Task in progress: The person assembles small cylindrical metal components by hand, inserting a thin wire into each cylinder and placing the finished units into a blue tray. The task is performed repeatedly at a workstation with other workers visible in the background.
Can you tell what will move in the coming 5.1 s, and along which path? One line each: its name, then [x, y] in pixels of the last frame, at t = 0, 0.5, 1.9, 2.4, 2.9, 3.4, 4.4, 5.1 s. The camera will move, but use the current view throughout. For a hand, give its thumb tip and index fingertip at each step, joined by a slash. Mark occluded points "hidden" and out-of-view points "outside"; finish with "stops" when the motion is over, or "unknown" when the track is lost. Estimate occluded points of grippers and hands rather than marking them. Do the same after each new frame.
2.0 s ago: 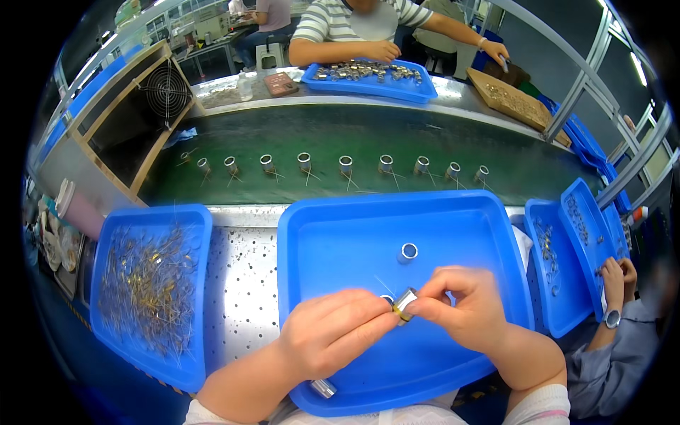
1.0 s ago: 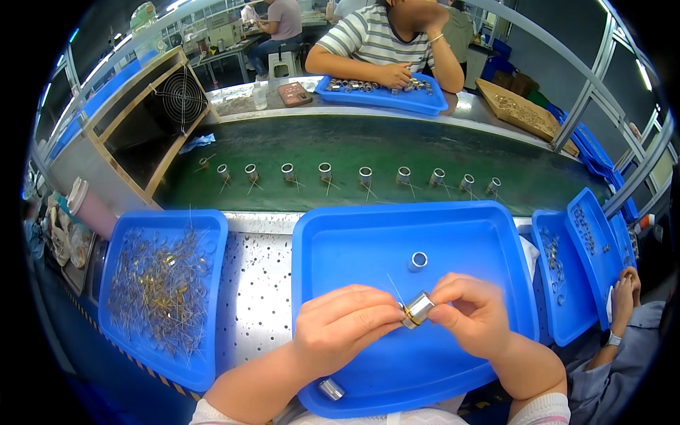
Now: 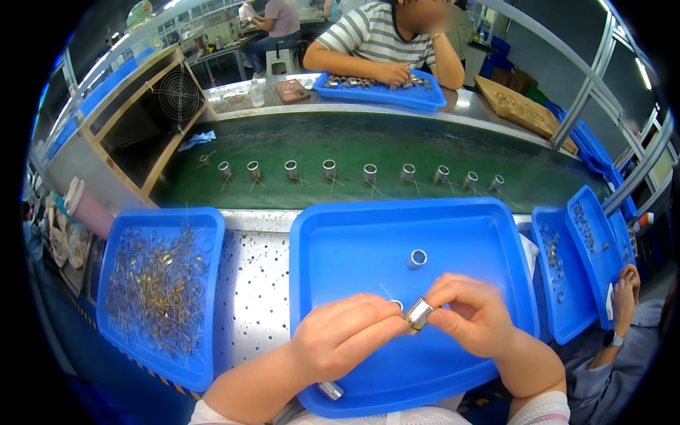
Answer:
silver metal cylinder: [420, 312] [423, 309] [421, 302] [421, 312] [424, 311] [421, 309] [445, 290] [445, 290]
silver metal cylinder: [496, 183] [496, 183] [496, 183] [496, 183] [496, 183] [496, 183] [504, 182] [454, 258]
brass ring clip with wire ends: [410, 322] [410, 318] [406, 305] [406, 313] [409, 311] [404, 310] [179, 301] hidden
left hand: [400, 327]/[399, 321] [395, 319]/[396, 305] [400, 314]/[404, 289] [403, 324]/[408, 298] [405, 327]/[406, 296] [400, 330]/[404, 297] [189, 318]/[173, 295] [356, 323]/[362, 295]
right hand: [426, 322]/[421, 313] [432, 324]/[426, 310] [420, 321]/[425, 308] [421, 322]/[426, 313] [421, 321]/[428, 312] [418, 321]/[430, 313] [504, 184]/[507, 180] [461, 270]/[458, 258]

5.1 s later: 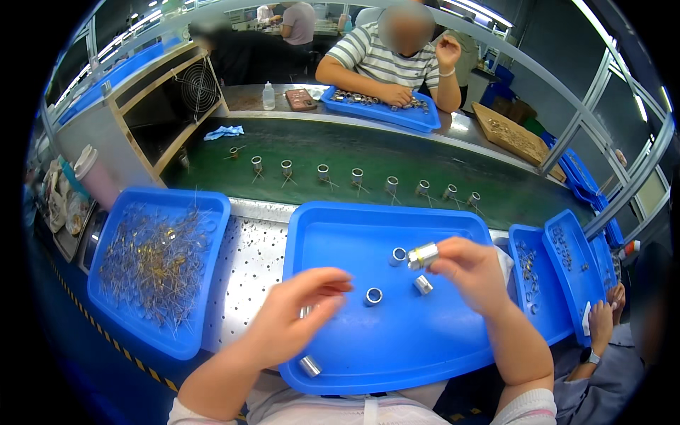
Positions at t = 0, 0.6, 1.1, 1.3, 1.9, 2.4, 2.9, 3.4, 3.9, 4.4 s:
silver metal cylinder: [426, 254] [408, 313] [401, 316] [402, 319] [404, 320] [338, 355] stops
silver metal cylinder: [474, 199] [474, 199] [474, 199] [474, 199] [474, 199] [482, 201] [440, 209] [399, 283] [397, 289] [390, 300]
brass ring clip with wire ends: [415, 258] [394, 314] [389, 318] [391, 321] [380, 324] [165, 236] hidden hidden hidden hidden
brass ring clip with wire ends: hidden hidden hidden hidden hidden hidden [434, 213] [389, 295] [388, 304] [385, 313]
left hand: [337, 303]/[344, 279] [380, 325]/[386, 307] [380, 334]/[381, 306] [383, 340]/[384, 308] [376, 339]/[374, 310] [149, 268]/[148, 240] [341, 303]/[349, 277] [384, 312]/[381, 285] [379, 321]/[381, 292] [383, 328]/[385, 297]
right hand: [432, 267]/[430, 256] [411, 324]/[409, 312] [402, 332]/[409, 319] [401, 334]/[409, 321] [403, 332]/[412, 317] [482, 205]/[486, 202] [449, 216]/[444, 215] [407, 307]/[405, 292] [401, 318]/[405, 303] [395, 325]/[404, 316]

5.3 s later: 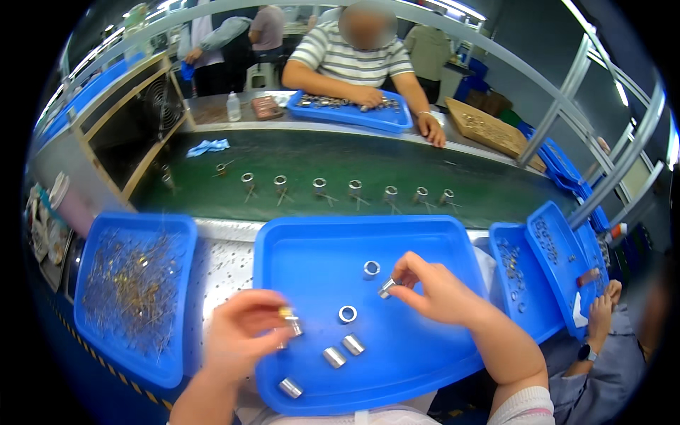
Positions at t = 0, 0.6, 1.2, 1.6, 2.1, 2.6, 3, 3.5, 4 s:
silver metal cylinder: [388, 288] [416, 277] stops
silver metal cylinder: [446, 197] [449, 186] [379, 307] [383, 313] [382, 314] [379, 317] [387, 317] [389, 320] [392, 328]
brass ring clip with wire ends: hidden [443, 188] [372, 306] [373, 315] [372, 315] [367, 316] [372, 317] [373, 322] [374, 330]
left hand: [288, 334]/[280, 302] [177, 304]/[175, 282] [365, 324]/[363, 293] [367, 333]/[363, 300] [365, 334]/[364, 303] [360, 336]/[361, 305] [362, 338]/[363, 305] [362, 340]/[364, 316] [368, 349]/[366, 326]
right hand: [393, 292]/[399, 282] [451, 189]/[451, 187] [389, 319]/[388, 304] [388, 324]/[385, 314] [381, 330]/[387, 318] [376, 334]/[385, 322] [380, 328]/[388, 317] [381, 333]/[389, 320] [383, 337]/[391, 326]

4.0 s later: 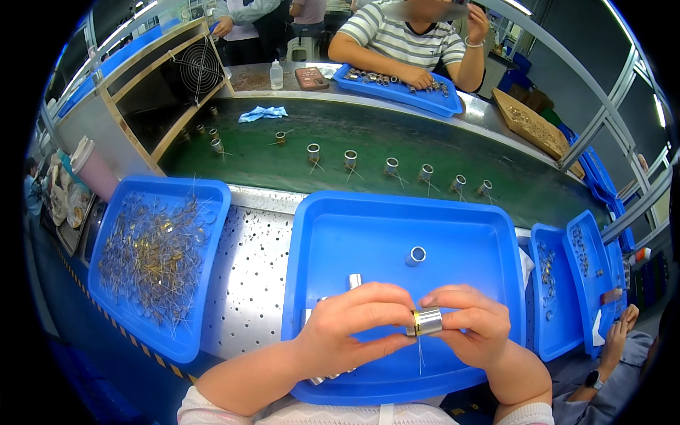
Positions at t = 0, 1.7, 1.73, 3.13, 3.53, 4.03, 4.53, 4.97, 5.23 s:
silver metal cylinder: [429, 321] [414, 315] [414, 314] [437, 290] stops
silver metal cylinder: [486, 187] [486, 187] [486, 187] [496, 192] [490, 176] [445, 289] [442, 305] [438, 306] [436, 310]
brass ring clip with wire ends: [415, 323] [402, 315] [400, 314] [199, 277] hidden hidden hidden hidden hidden
brass ring clip with wire ends: hidden hidden hidden hidden [484, 176] [427, 288] [424, 304] [422, 307] [423, 311]
left hand: [406, 343]/[410, 319] [396, 332]/[400, 299] [394, 332]/[398, 299] [199, 292]/[196, 272] [178, 283]/[179, 262] [405, 302]/[407, 272] [413, 314]/[412, 291] [410, 323]/[410, 295] [406, 330]/[413, 294]
right hand: [423, 331]/[434, 321] [416, 327]/[429, 320] [415, 327]/[427, 320] [497, 189]/[498, 186] [491, 183]/[491, 181] [448, 291]/[444, 288] [444, 312]/[445, 315] [444, 312]/[440, 315] [439, 317]/[439, 314]

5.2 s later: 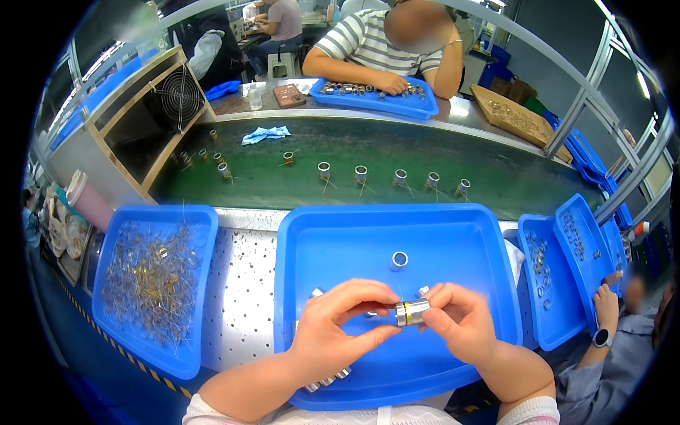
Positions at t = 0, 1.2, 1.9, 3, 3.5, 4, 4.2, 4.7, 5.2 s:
silver metal cylinder: [416, 311] [414, 318] [404, 312] hidden [394, 313] stops
silver metal cylinder: [462, 187] [462, 187] [462, 187] [462, 187] [462, 187] [483, 190] [473, 168] [376, 276] [380, 287]
brass ring clip with wire ends: [406, 313] [400, 319] [388, 312] [420, 328] [556, 250] hidden hidden hidden hidden
brass ring clip with wire ends: hidden hidden hidden hidden hidden hidden [465, 171] [375, 282] [376, 292]
left hand: [392, 333]/[394, 297] [394, 334]/[397, 303] [380, 323]/[383, 298] [396, 347]/[416, 316] [377, 337]/[390, 318] [362, 320]/[370, 309] [363, 308]/[370, 294] [362, 292]/[366, 273] [368, 310]/[365, 280]
right hand: [422, 318]/[423, 315] [412, 330]/[422, 323] [405, 325]/[416, 318] [434, 291]/[401, 296] [569, 232]/[556, 225] [480, 188]/[481, 184] [470, 177]/[470, 175] [395, 290]/[392, 277] [395, 298]/[392, 289]

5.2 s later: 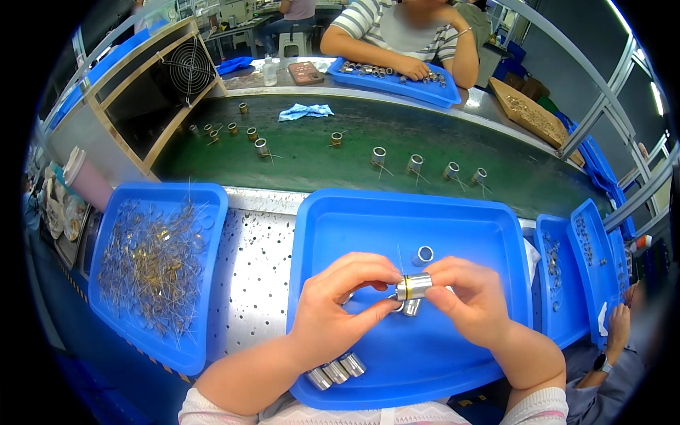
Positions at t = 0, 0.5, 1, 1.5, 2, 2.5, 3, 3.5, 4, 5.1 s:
silver metal cylinder: [419, 286] [419, 287] [417, 298] [424, 292] [393, 291] [393, 291] hidden hidden hidden hidden
silver metal cylinder: [479, 175] [479, 175] [479, 175] [479, 175] [479, 175] [479, 175] [478, 173] [437, 288] [440, 297] [435, 302]
brass ring clip with wire ends: [406, 288] [407, 288] [404, 297] [403, 293] [344, 281] hidden hidden hidden hidden hidden
brass ring clip with wire ends: hidden hidden hidden hidden hidden hidden [468, 176] [423, 292] [426, 300] [421, 298]
left hand: [395, 308]/[396, 276] [396, 302]/[395, 271] [398, 317]/[402, 282] [399, 310]/[400, 278] [336, 302]/[335, 263] [136, 282]/[131, 257] [405, 304]/[414, 280] [417, 304]/[415, 283] [416, 311]/[417, 282] [416, 315]/[414, 286]
right hand: [425, 296]/[422, 286] [420, 305]/[425, 291] [415, 314]/[420, 301] [425, 305]/[435, 292] [427, 276]/[433, 259] [499, 180]/[502, 173] [484, 182]/[478, 183] [441, 302]/[438, 292] [438, 310]/[436, 301] [425, 318]/[439, 308]

